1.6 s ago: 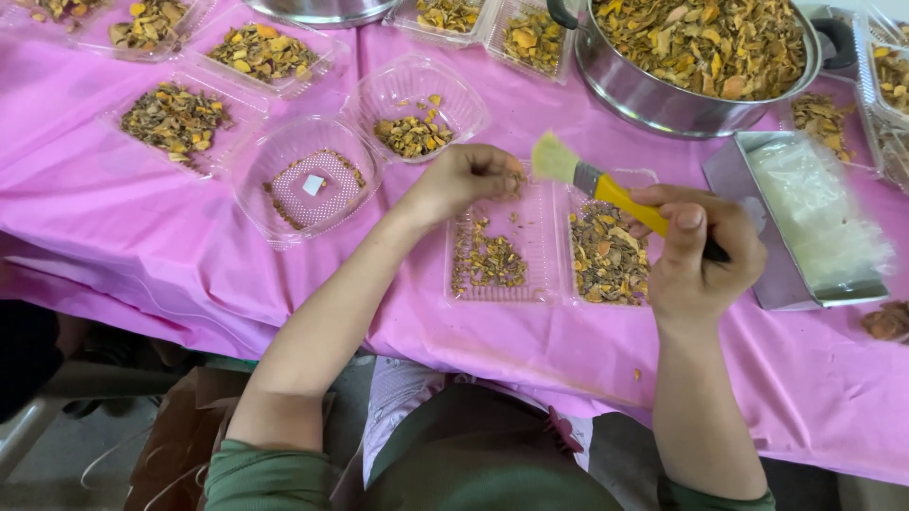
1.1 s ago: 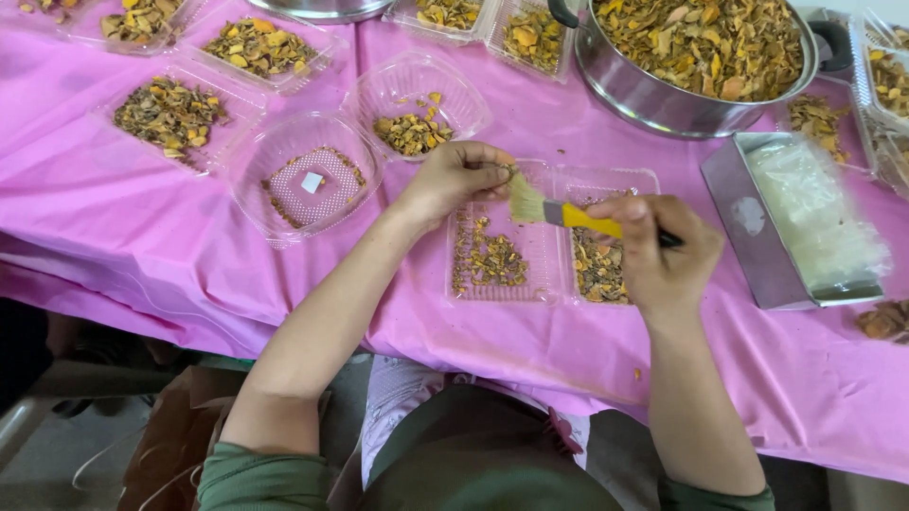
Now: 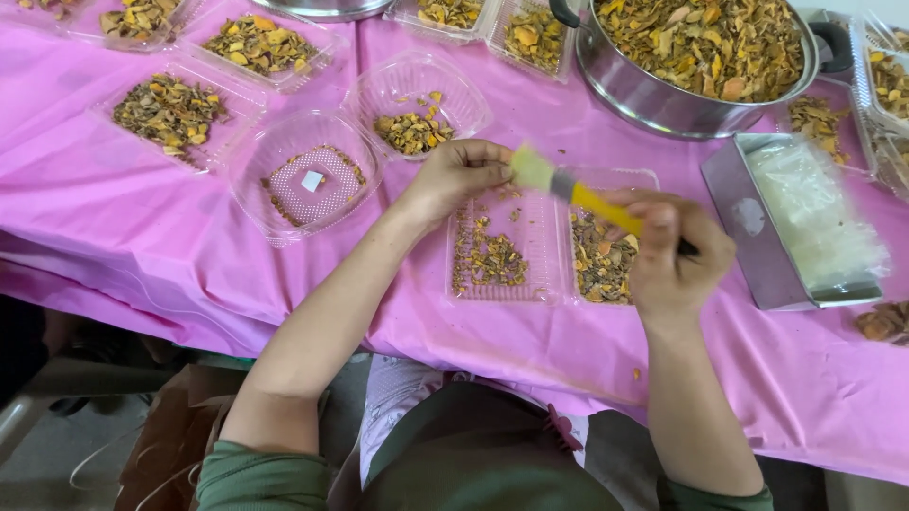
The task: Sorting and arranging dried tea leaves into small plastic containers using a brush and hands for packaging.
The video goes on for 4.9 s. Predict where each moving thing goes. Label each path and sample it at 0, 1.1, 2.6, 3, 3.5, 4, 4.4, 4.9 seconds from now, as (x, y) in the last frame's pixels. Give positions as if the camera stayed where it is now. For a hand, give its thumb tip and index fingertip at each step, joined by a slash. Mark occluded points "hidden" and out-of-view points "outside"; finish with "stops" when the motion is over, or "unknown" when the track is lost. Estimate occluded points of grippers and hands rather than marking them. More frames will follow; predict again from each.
yellow-handled paintbrush: (591, 200) (584, 219) (566, 238) (598, 195) (576, 220) (572, 222) (582, 231) (592, 196)
left hand: (514, 173)/(522, 158) (511, 180)/(515, 129) (512, 174)/(519, 159) stops
right hand: (662, 207)/(623, 215) (641, 222)/(605, 211) (622, 220)/(591, 228) (686, 224)/(643, 219) (637, 231)/(606, 229) (629, 222)/(596, 220) (646, 214)/(611, 228) (668, 223)/(640, 224)

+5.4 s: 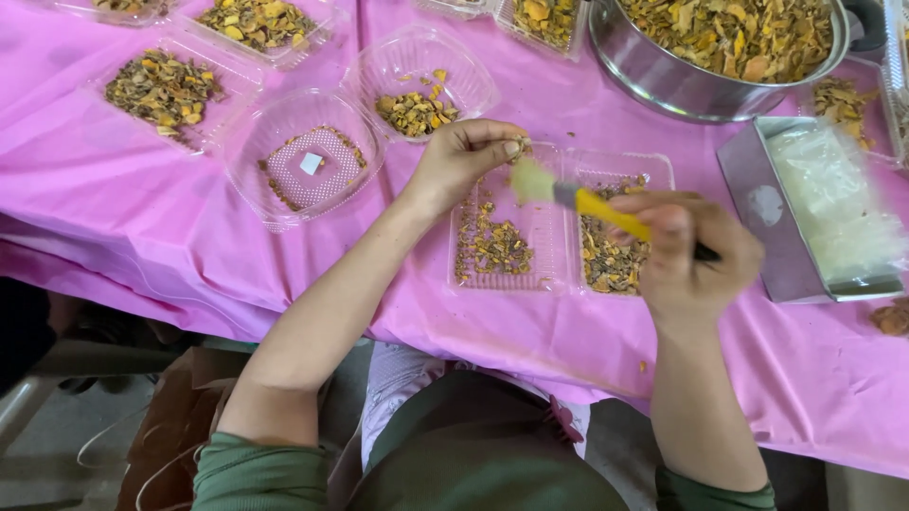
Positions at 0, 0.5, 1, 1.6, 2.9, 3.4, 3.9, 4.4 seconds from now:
yellow-handled paintbrush: (594, 204) (591, 192) (613, 188) (628, 197) (633, 202) (635, 204) (593, 219) (604, 186)
small dried leaf piece: (523, 146) hidden hidden (450, 9) hidden hidden hidden hidden
left hand: (518, 149)/(526, 136) (519, 150)/(529, 135) (518, 153)/(528, 138) (443, 20)/(451, 18) (492, 252)/(497, 253) (492, 219)/(518, 226) (513, 169)/(526, 111) (515, 171)/(530, 123)
right hand: (671, 212)/(641, 215) (664, 210)/(626, 211) (705, 214)/(658, 209) (682, 201)/(654, 210) (685, 195)/(657, 202) (686, 195)/(655, 202) (651, 187)/(622, 215) (694, 197)/(652, 204)

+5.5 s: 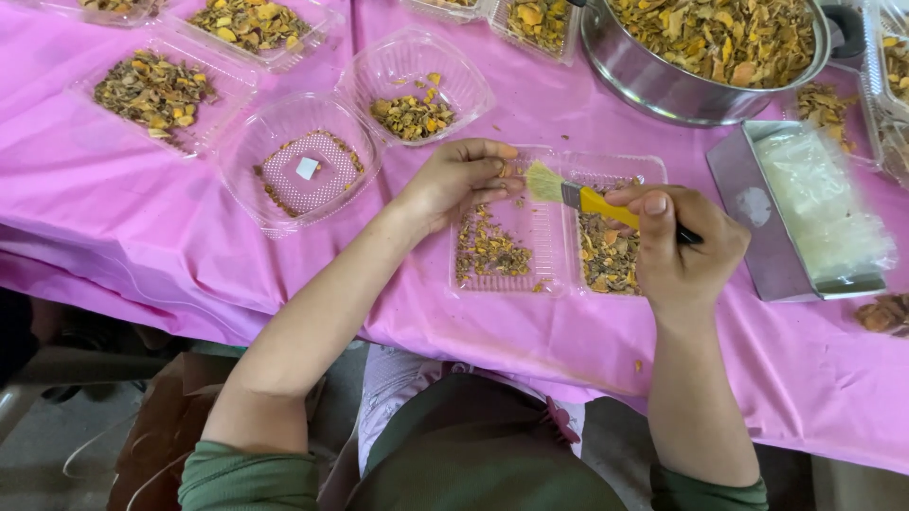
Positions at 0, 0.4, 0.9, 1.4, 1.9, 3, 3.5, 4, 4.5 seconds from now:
yellow-handled paintbrush: (598, 204) (572, 222) (566, 202) (586, 202) (577, 229) (589, 209) (603, 211) (621, 207) (624, 209)
small dried leaf piece: (506, 170) (507, 169) (507, 169) (507, 169) (515, 173) (478, 116) hidden hidden hidden
left hand: (502, 170)/(515, 155) (502, 164)/(512, 141) (502, 166)/(514, 143) (504, 166)/(512, 141) (517, 177)/(531, 127) (467, 115)/(467, 83) (427, 64)/(443, 58) (505, 265)/(501, 250) (474, 215)/(506, 222)
right hand: (657, 195)/(633, 208) (619, 201)/(595, 220) (607, 211)/(595, 227) (647, 216)/(615, 227) (625, 212)/(599, 229) (647, 216)/(619, 223) (651, 217)/(620, 208) (678, 209)/(646, 207) (678, 209)/(646, 205)

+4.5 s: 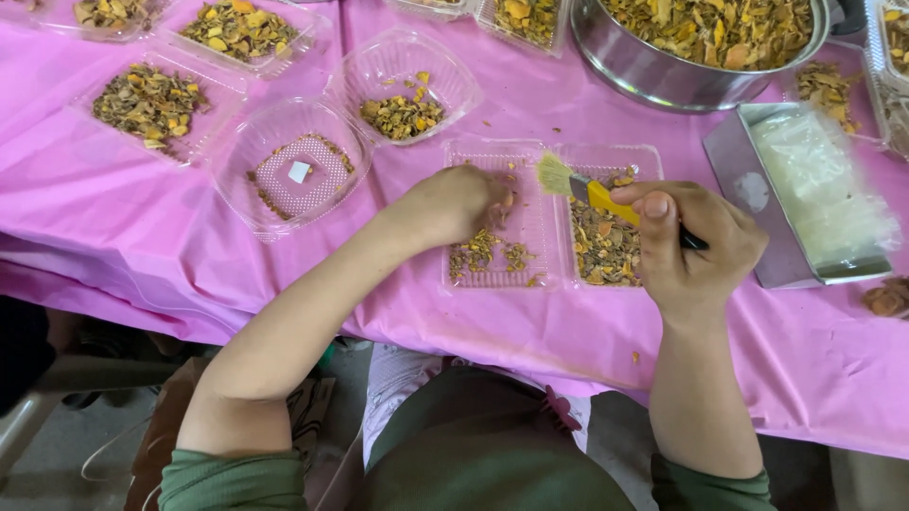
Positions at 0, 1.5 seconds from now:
left hand: (464, 211)/(497, 217) (492, 198)/(503, 209)

